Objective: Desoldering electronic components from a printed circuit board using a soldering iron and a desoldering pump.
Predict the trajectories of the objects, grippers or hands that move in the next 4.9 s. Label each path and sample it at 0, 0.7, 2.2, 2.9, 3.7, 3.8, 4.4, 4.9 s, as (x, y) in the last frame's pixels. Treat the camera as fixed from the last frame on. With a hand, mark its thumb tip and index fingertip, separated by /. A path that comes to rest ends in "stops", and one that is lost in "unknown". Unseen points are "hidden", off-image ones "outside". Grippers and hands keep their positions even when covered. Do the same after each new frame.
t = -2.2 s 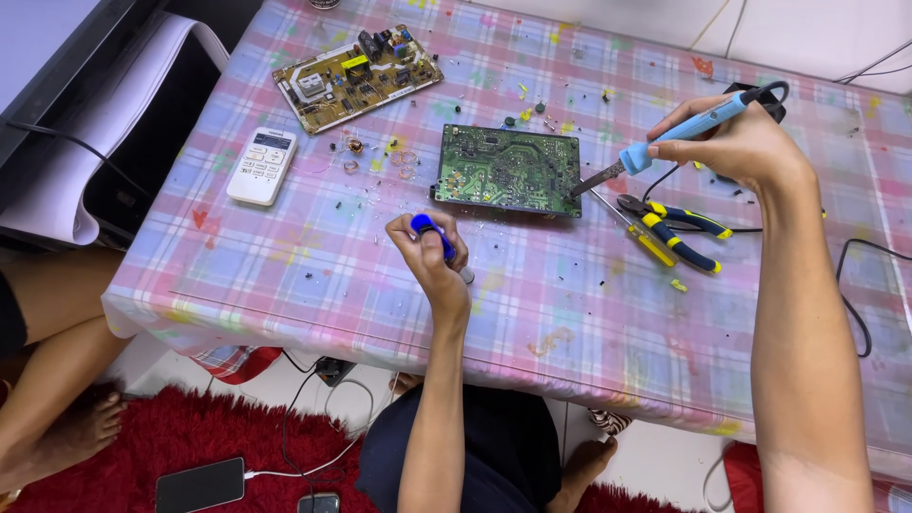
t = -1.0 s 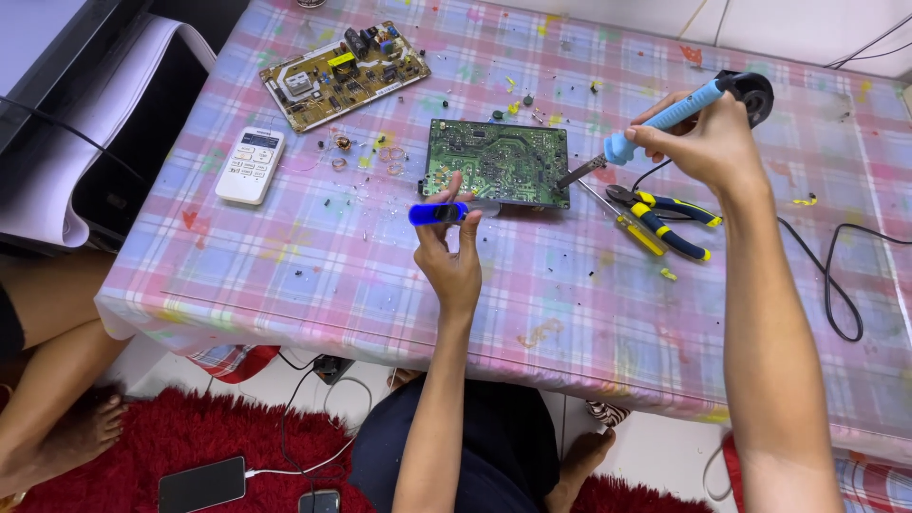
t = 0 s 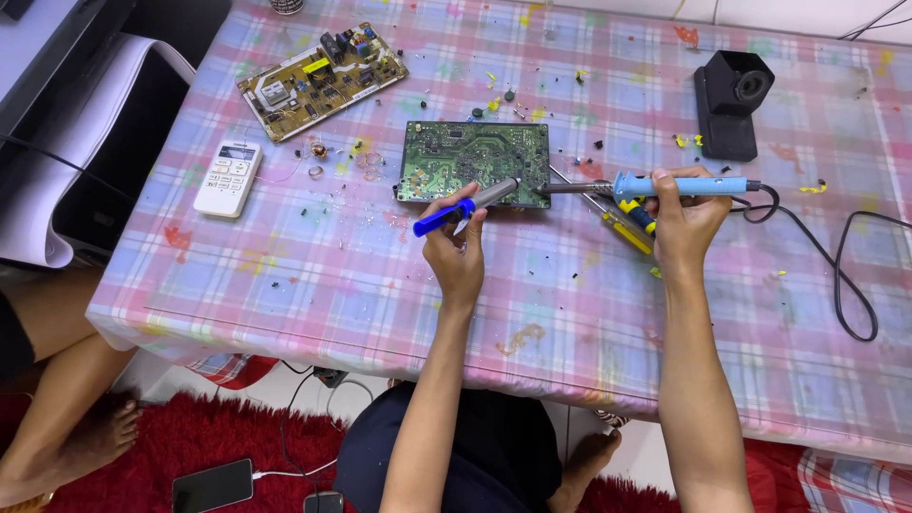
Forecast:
light blue soldering iron: (641, 187) (628, 162) (587, 127) (582, 131) (582, 129) (582, 128) (606, 135) (690, 175)
blue and silver desoldering pump: (466, 208) (464, 207) (464, 211) (462, 210) (464, 211) (464, 211) (467, 208) (501, 184)
left hand: (479, 210)/(454, 202) (478, 209)/(454, 200) (478, 217)/(458, 200) (478, 216)/(456, 200) (480, 216)/(460, 200) (479, 215)/(459, 200) (482, 214)/(463, 199) (528, 194)/(508, 176)
right hand: (656, 166)/(657, 178) (629, 148)/(637, 150) (578, 122)/(591, 126) (578, 130)/(585, 123) (576, 127)/(585, 123) (577, 129)/(581, 123) (606, 126)/(608, 129) (704, 162)/(709, 165)

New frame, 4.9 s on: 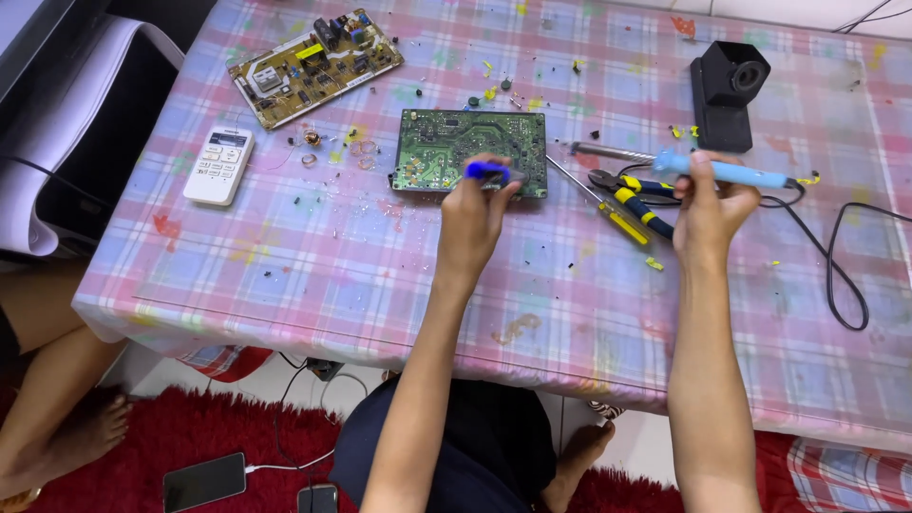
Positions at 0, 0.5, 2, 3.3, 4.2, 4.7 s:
light blue soldering iron: (680, 165) (676, 174) (600, 124) (544, 119) (641, 179) (637, 180)
blue and silver desoldering pump: (493, 174) (483, 144) (464, 233) (377, 238) (392, 274) (398, 276)
left hand: (520, 183)/(500, 165) (508, 154)/(489, 131) (479, 233)/(453, 223) (357, 248)/(365, 237) (361, 311)/(413, 280) (390, 275)/(386, 273)
right hand: (694, 152)/(698, 156) (691, 163)/(696, 170) (593, 123)/(599, 111) (535, 121)/(541, 117) (647, 167)/(652, 172) (649, 166)/(651, 174)

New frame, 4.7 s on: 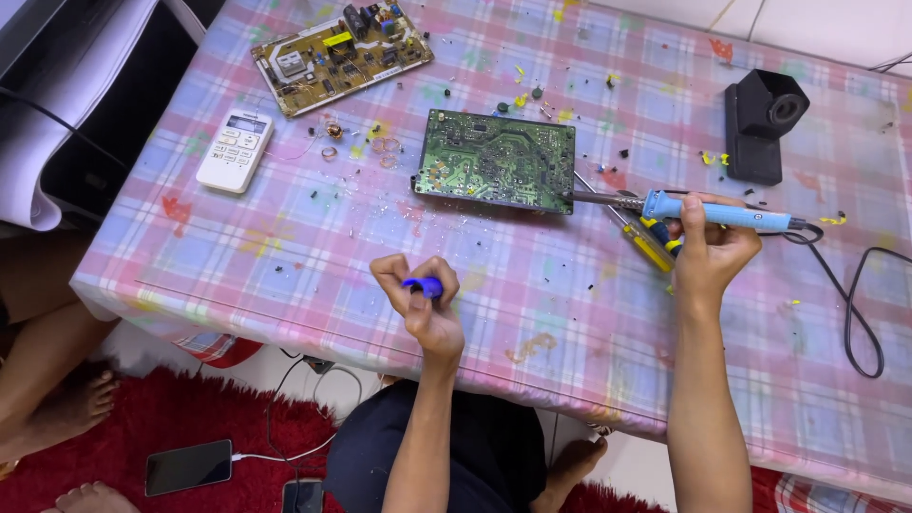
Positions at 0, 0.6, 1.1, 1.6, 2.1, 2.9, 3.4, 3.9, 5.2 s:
light blue soldering iron: (677, 207) (674, 211) (674, 210) (674, 211) (671, 202) (641, 166) (642, 162) (634, 151) (676, 164)
blue and silver desoldering pump: (428, 288) (433, 247) (466, 228) (462, 226) (477, 225) (471, 236) (474, 234) (477, 235) (488, 227)
left hand: (421, 288)/(412, 282) (444, 249)/(421, 218) (480, 230)/(463, 213) (473, 232)/(449, 217) (488, 231)/(475, 215) (481, 241)/(462, 227) (487, 239)/(465, 228) (492, 242)/(473, 224) (501, 230)/(478, 219)
right hand: (693, 194)/(692, 202) (693, 196)/(693, 208) (693, 195)/(693, 207) (693, 196)/(693, 208) (683, 189)/(687, 199) (637, 162)/(641, 149) (638, 161)/(643, 145) (631, 149)/(632, 143) (680, 150)/(680, 161)

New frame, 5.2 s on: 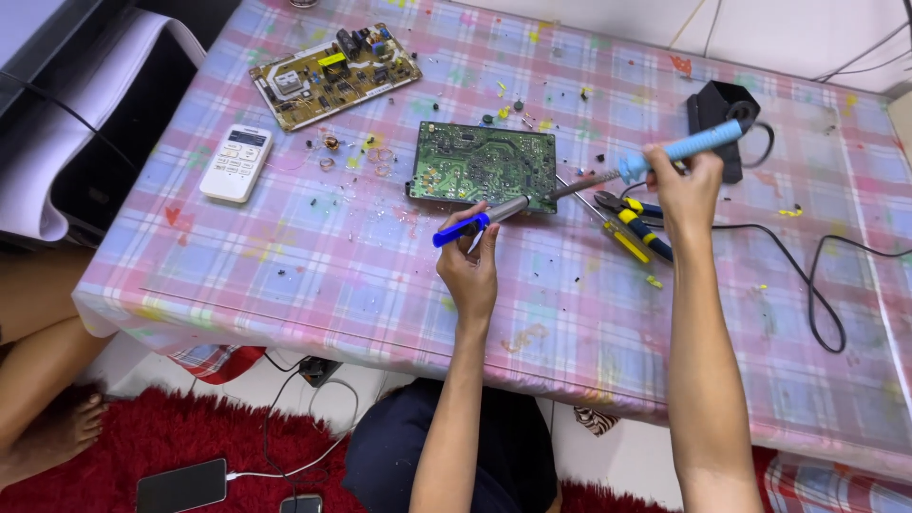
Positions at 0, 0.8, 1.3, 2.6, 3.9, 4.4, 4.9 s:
light blue soldering iron: (647, 161) (644, 202) (648, 201) (646, 200) (649, 200) (649, 200) (636, 170)
right hand: (650, 148)/(651, 158) (646, 188)/(650, 194) (662, 186)/(660, 193) (656, 186)/(655, 189) (662, 186)/(660, 190) (662, 185)/(660, 191) (640, 153)/(645, 158)

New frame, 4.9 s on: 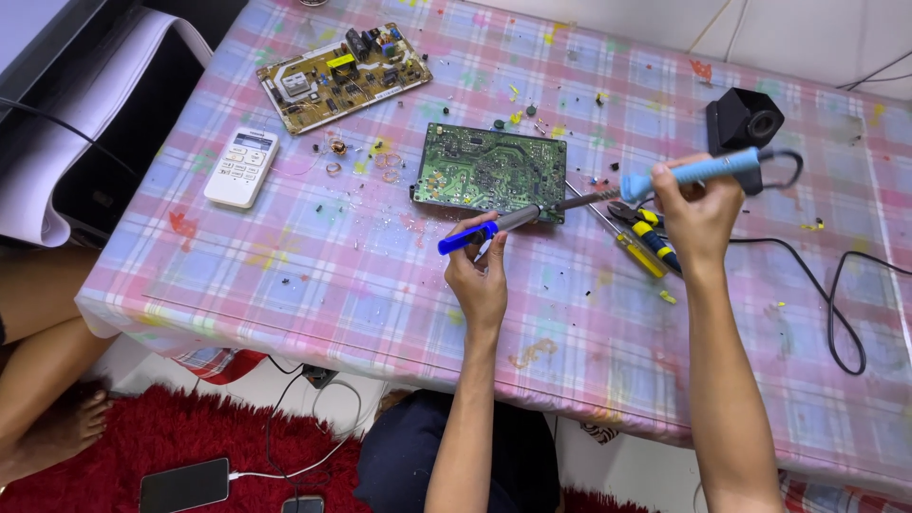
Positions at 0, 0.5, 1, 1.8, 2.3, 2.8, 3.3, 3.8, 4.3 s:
light blue soldering iron: (653, 182) (634, 167) (628, 160) (616, 157) (625, 159) (676, 200) (671, 207) (662, 208) (661, 206)
blue and silver desoldering pump: (489, 229) (487, 229) (487, 230) (490, 231) (498, 232) (548, 201) (516, 218) (479, 247) (475, 245)
left hand: (501, 232)/(480, 221) (496, 231)/(475, 221) (497, 231)/(474, 221) (502, 233)/(489, 219) (510, 234)/(491, 223) (570, 216)/(558, 194) (540, 223)/(523, 205) (492, 253)/(475, 240) (488, 249)/(470, 236)
right hand: (657, 165)/(662, 170) (630, 163)/(635, 152) (624, 159)/(627, 146) (611, 154)/(612, 152) (624, 153)/(625, 141) (686, 185)/(688, 187) (686, 192)/(684, 198) (672, 196)/(671, 201) (669, 193)/(668, 197)

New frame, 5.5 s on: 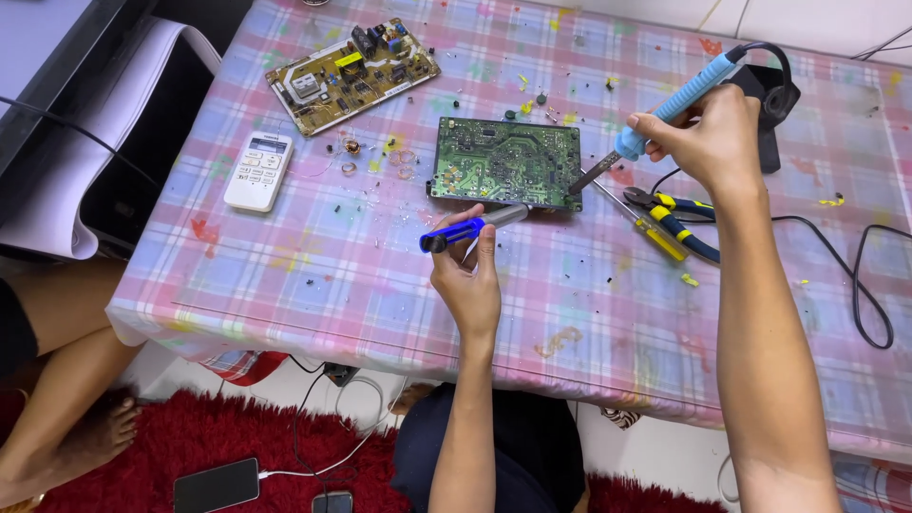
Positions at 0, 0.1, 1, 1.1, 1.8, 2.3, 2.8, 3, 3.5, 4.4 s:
light blue soldering iron: (646, 133) (636, 134) (652, 161) (657, 165) (685, 188) (684, 186) (661, 146) (658, 151) (654, 151) (666, 155)
blue and silver desoldering pump: (475, 227) (472, 228) (462, 270) (462, 271) (471, 253) (503, 220) (508, 218) (506, 216) (510, 218) (520, 217)
left hand: (489, 228)/(470, 214) (486, 228)/(465, 214) (444, 287)/(480, 282) (454, 284)/(483, 285) (466, 247)/(446, 254) (520, 221)/(500, 207) (528, 216)/(501, 211) (523, 218)/(500, 207) (524, 225)/(504, 209) (529, 226)/(511, 212)
right hand: (632, 116)/(644, 137) (629, 126)/(632, 129) (648, 157)/(653, 154) (658, 155)/(662, 150) (691, 175)/(693, 181) (693, 172)/(694, 182) (656, 141)/(660, 130) (651, 152)/(654, 133) (643, 151)/(648, 142) (658, 154)/(663, 140)

